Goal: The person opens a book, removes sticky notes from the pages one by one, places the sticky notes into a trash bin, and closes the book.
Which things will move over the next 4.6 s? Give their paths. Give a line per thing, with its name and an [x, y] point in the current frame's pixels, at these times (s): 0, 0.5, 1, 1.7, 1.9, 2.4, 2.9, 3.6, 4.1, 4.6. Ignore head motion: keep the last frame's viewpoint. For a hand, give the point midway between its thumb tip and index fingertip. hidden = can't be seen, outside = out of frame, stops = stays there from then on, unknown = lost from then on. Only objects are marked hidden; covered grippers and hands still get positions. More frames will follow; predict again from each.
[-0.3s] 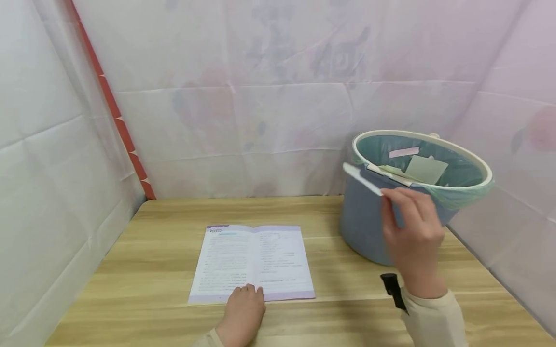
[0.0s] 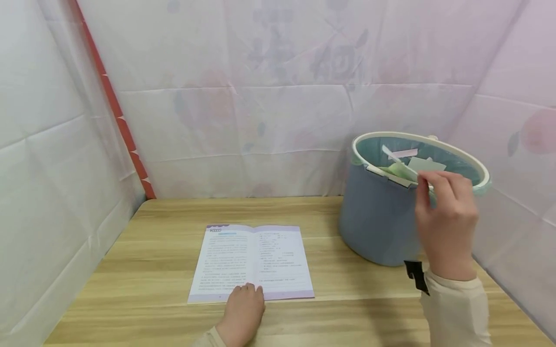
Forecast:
pale green sticky note: [399, 161] [410, 158] hidden hidden hidden hidden hidden hidden hidden hidden
left hand: [268, 304] [267, 306] [266, 298] [263, 301] [262, 302] [263, 302] [263, 302] [295, 310] [282, 301] [273, 303]
right hand: [436, 175] [437, 175] [356, 219] [305, 290] [303, 290] [291, 293] [302, 278] [295, 259] [282, 271] [305, 292]

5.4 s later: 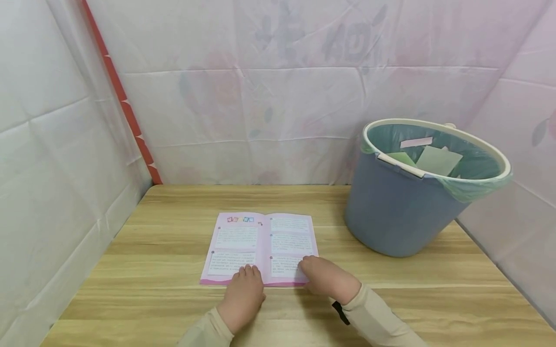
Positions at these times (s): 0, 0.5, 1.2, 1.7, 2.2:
left hand: [266, 287] [249, 264] [210, 247] [214, 249] unknown
right hand: [315, 285] [316, 286] [324, 268] [324, 268] unknown

